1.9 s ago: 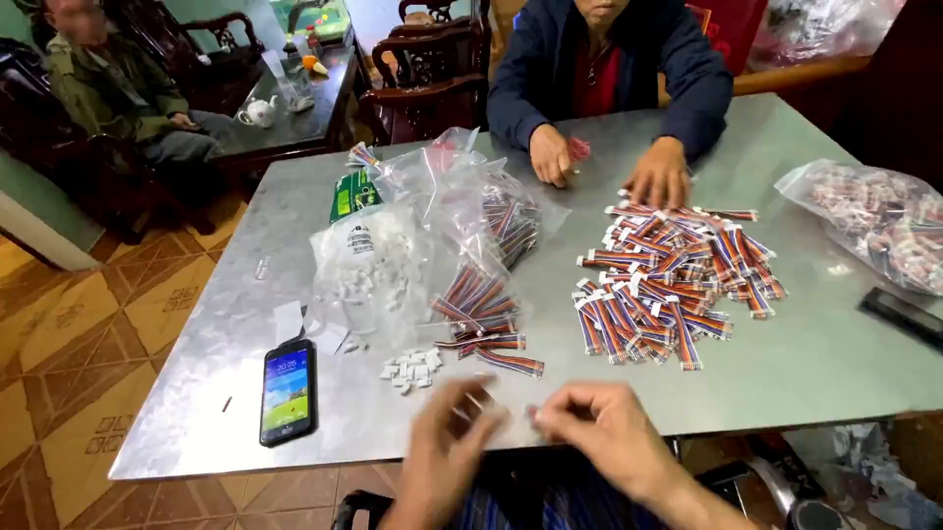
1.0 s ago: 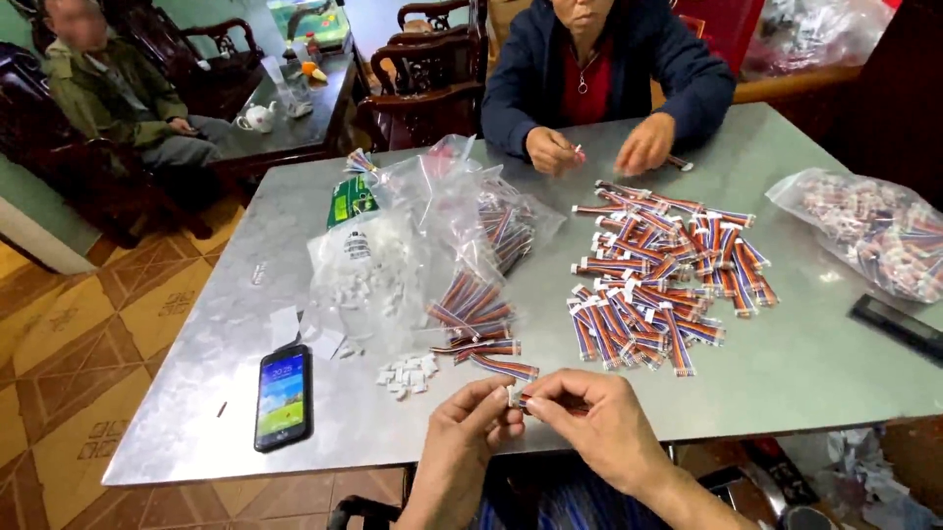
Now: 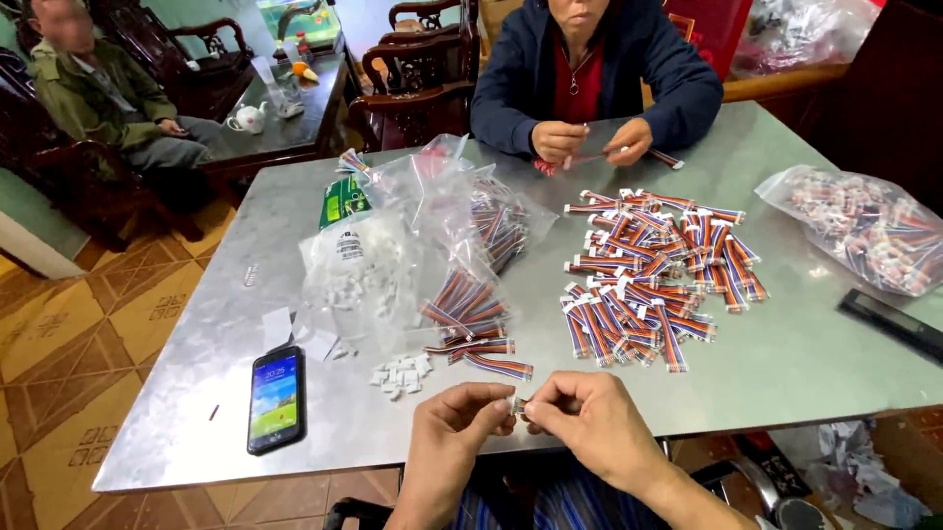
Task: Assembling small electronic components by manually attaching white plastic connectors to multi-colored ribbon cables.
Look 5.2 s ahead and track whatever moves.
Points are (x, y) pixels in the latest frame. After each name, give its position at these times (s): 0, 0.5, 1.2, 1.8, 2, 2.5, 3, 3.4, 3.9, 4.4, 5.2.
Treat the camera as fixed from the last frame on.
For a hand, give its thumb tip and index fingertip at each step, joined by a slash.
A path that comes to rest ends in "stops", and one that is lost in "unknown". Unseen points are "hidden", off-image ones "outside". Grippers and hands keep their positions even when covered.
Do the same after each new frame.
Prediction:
multi-colored ribbon cable: (532, 408) (530, 409) (527, 410) (526, 410) (526, 411) (525, 408) (521, 410) (522, 415) (539, 392) (561, 377) (596, 355)
multi-colored ribbon cable: (500, 365) (500, 365) (500, 365) (500, 365) (500, 365) (500, 365) (500, 365) (500, 365) (500, 365) (495, 384) (524, 381)
white plastic connector: (514, 405) (512, 408) (509, 407) (509, 408) (508, 409) (508, 406) (511, 409) (511, 412) (521, 386) (538, 368) (562, 341)
left hand: (508, 402)/(515, 391) (511, 408)/(515, 401) (510, 405)/(515, 405) (508, 405)/(515, 403) (510, 408)/(517, 403) (509, 403)/(514, 401) (507, 402)/(513, 413) (507, 397)/(511, 420) (496, 390)/(507, 394) (470, 391)/(470, 379) (522, 414)/(520, 428)
right hand: (528, 407)/(532, 426) (528, 408)/(528, 424) (522, 405)/(520, 417) (518, 417)/(530, 430) (521, 419)/(526, 430) (515, 414)/(523, 430) (514, 416)/(512, 434) (515, 416)/(520, 427) (532, 398)/(530, 404) (518, 390)/(519, 383) (511, 402)/(517, 416)

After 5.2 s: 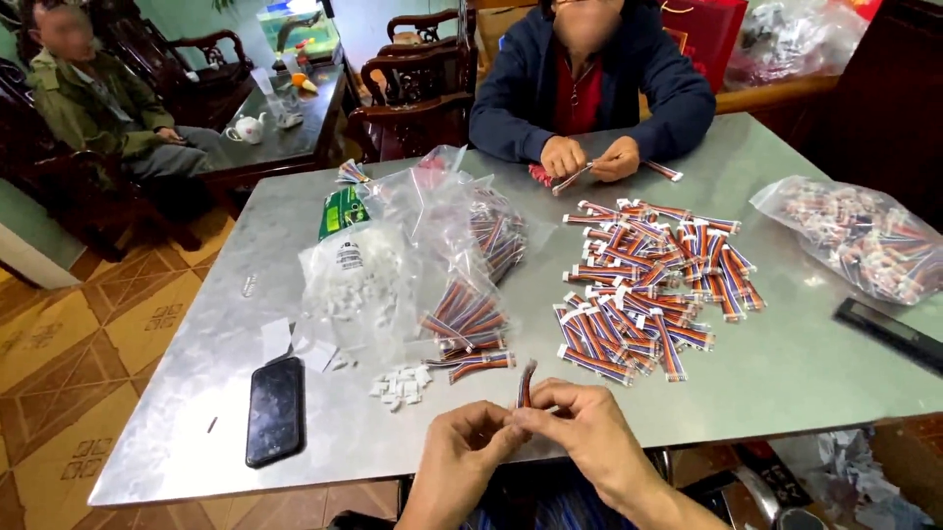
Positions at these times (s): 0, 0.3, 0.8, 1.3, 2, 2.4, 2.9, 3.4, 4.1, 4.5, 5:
multi-colored ribbon cable: (525, 392) (535, 398) (531, 463) (509, 416) (534, 407) (527, 410) (534, 398) (528, 408) (534, 423) stops
white plastic connector: hidden hidden hidden hidden hidden hidden (500, 393) (504, 402) (513, 420) stops
left hand: (523, 425)/(521, 439) (529, 433)/(525, 451) (523, 425)/(524, 424) (501, 408)/(493, 425) (389, 406)/(385, 412) (484, 412)/(484, 407) (503, 400)/(504, 394) (502, 401)/(509, 390) (509, 421)/(516, 410) stops
right hand: (512, 413)/(518, 427) (519, 420)/(530, 430) (509, 432)/(533, 450) (508, 422)/(507, 431) (524, 408)/(528, 423) (517, 406)/(513, 416) (528, 399)/(521, 407) (523, 406)/(518, 417) (527, 418)/(533, 435) stops

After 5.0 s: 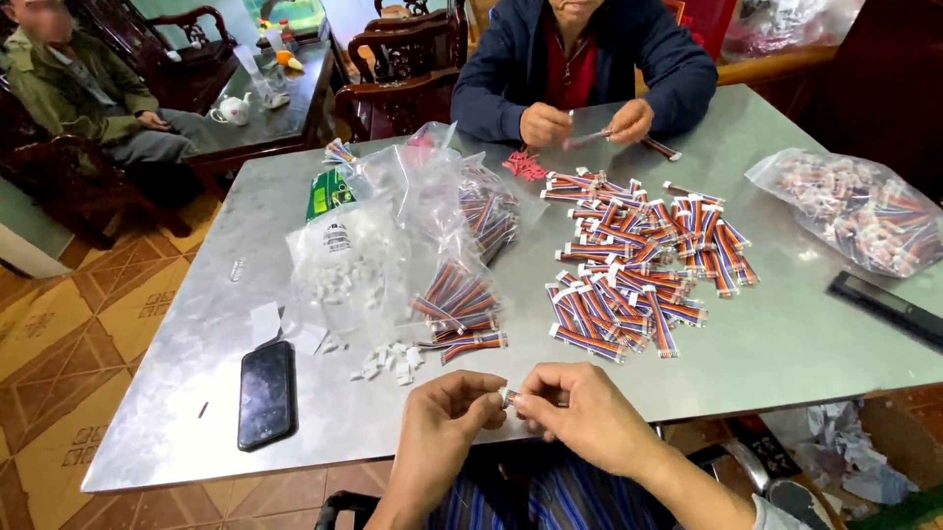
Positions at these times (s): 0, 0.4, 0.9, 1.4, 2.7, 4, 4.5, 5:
multi-colored ribbon cable: (520, 399) (522, 399) (524, 399) (525, 396) (524, 399) hidden hidden (586, 348)
multi-colored ribbon cable: (474, 344) (474, 344) (474, 344) (474, 344) (474, 344) (474, 344) (476, 355) (502, 352)
white plastic connector: (504, 396) (504, 395) (505, 394) (504, 388) (507, 395) hidden hidden (552, 334)
left hand: (500, 395)/(506, 389) (501, 395)/(507, 388) (502, 395)/(508, 389) (501, 388)/(508, 381) (498, 393)/(509, 388) (469, 375)/(474, 355) (444, 366)/(443, 357) (512, 388)/(509, 386)
right hand: (513, 400)/(521, 417) (513, 404)/(522, 421) (512, 413)/(526, 422) (518, 402)/(531, 415) (518, 399)/(523, 414) (553, 345)/(555, 363) (501, 355)/(515, 350) (508, 377)/(507, 385)

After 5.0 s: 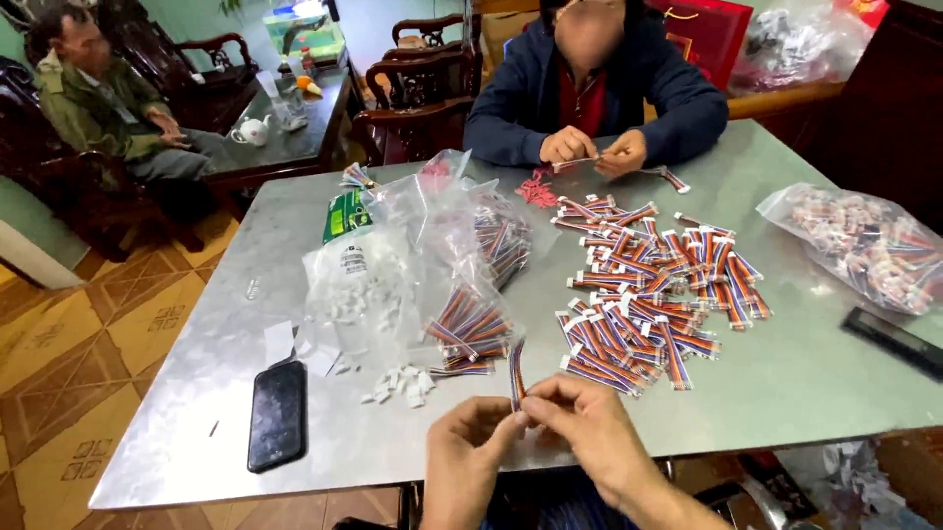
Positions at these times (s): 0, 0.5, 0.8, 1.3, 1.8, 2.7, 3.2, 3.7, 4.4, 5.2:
multi-colored ribbon cable: (517, 378) (540, 412) (547, 436) (545, 469) (560, 489) (543, 418) (550, 417) (544, 421) (543, 425) (538, 435)
white plastic connector: hidden hidden hidden hidden hidden hidden (481, 414) (518, 412) (522, 418) (520, 428)
left hand: (526, 415)/(522, 413) (535, 440)/(536, 448) (547, 463)/(545, 472) (526, 433)/(531, 427) (541, 441)/(530, 450) (364, 402)/(363, 398) (492, 428)/(489, 402) (512, 410)/(520, 397) (517, 413)/(527, 405) (514, 433)/(524, 420)
right hand: (522, 404)/(521, 412) (528, 434)/(529, 443) (530, 427)/(542, 442) (518, 441)/(541, 461) (524, 461)/(547, 474) (531, 421)/(534, 432) (537, 416)/(541, 434) (537, 419)/(529, 432) (538, 423)/(534, 438) (537, 437)/(536, 447)

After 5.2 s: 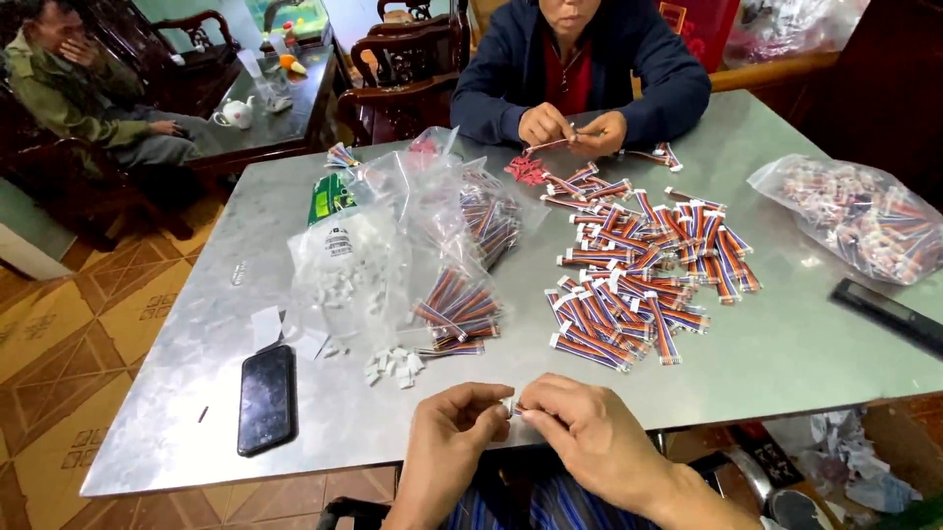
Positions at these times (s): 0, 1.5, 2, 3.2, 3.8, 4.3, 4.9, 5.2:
multi-colored ribbon cable: (526, 411) (530, 410) (524, 410) (548, 392) (545, 387) (541, 389) (568, 330) (568, 330)
multi-colored ribbon cable: (452, 350) (452, 350) (452, 350) (452, 350) (505, 377) (473, 383) (520, 368) (519, 372)
white plastic connector: (510, 405) (514, 406) (513, 407) (532, 384) (528, 381) (525, 385) hidden hidden
left hand: (504, 410)/(514, 397) (511, 405)/(520, 399) (507, 398)/(513, 415) (445, 361)/(449, 355) (501, 379)/(510, 358) (474, 359)/(481, 340) (519, 410)/(503, 406) (520, 411)/(494, 408)
right hand: (526, 413)/(525, 423) (519, 413)/(522, 424) (518, 414)/(521, 431) (534, 389)/(536, 410) (535, 390)/(537, 407) (534, 394)/(531, 404) (510, 389)/(515, 400) (507, 400)/(509, 410)

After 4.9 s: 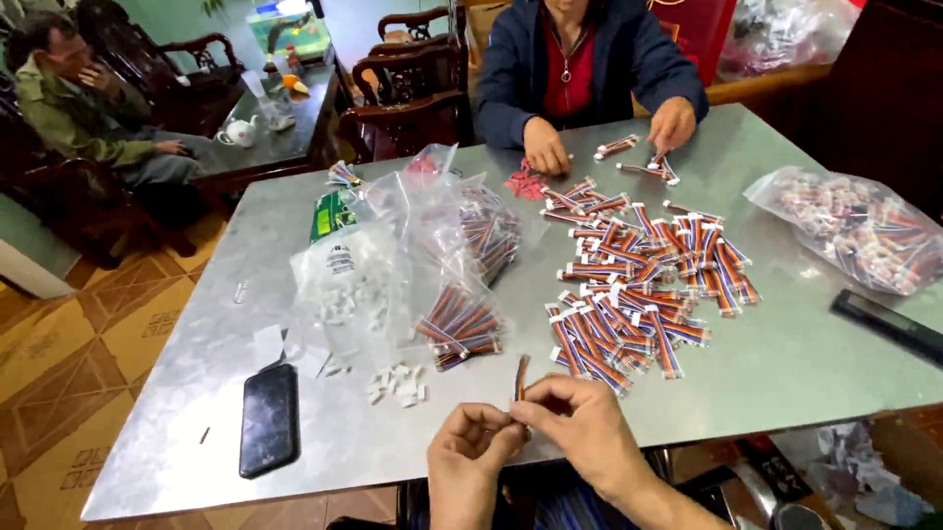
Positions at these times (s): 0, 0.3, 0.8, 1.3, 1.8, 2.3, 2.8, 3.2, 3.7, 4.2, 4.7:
multi-colored ribbon cable: (520, 386) (519, 391) (528, 420) (529, 470) (543, 477) (531, 414) (533, 413) (535, 408) (527, 412) (529, 418) (530, 423)
left hand: (520, 427)/(504, 424) (522, 429)/(496, 426) (533, 451)/(505, 443) (520, 426)/(516, 431) (522, 426)/(518, 436) (487, 415)/(463, 402) (429, 387)/(419, 387) (484, 405)/(485, 392) (500, 401)/(509, 391) (507, 410)/(515, 402) (509, 422)/(516, 412)
right hand: (511, 407)/(516, 417) (508, 418)/(511, 428) (513, 410)/(537, 426) (516, 443)/(532, 459) (516, 447)/(541, 459) (518, 419)/(518, 425) (523, 411)/(528, 430) (527, 408)/(531, 422) (522, 413)/(519, 429) (525, 414)/(531, 436) (523, 425)/(535, 442)

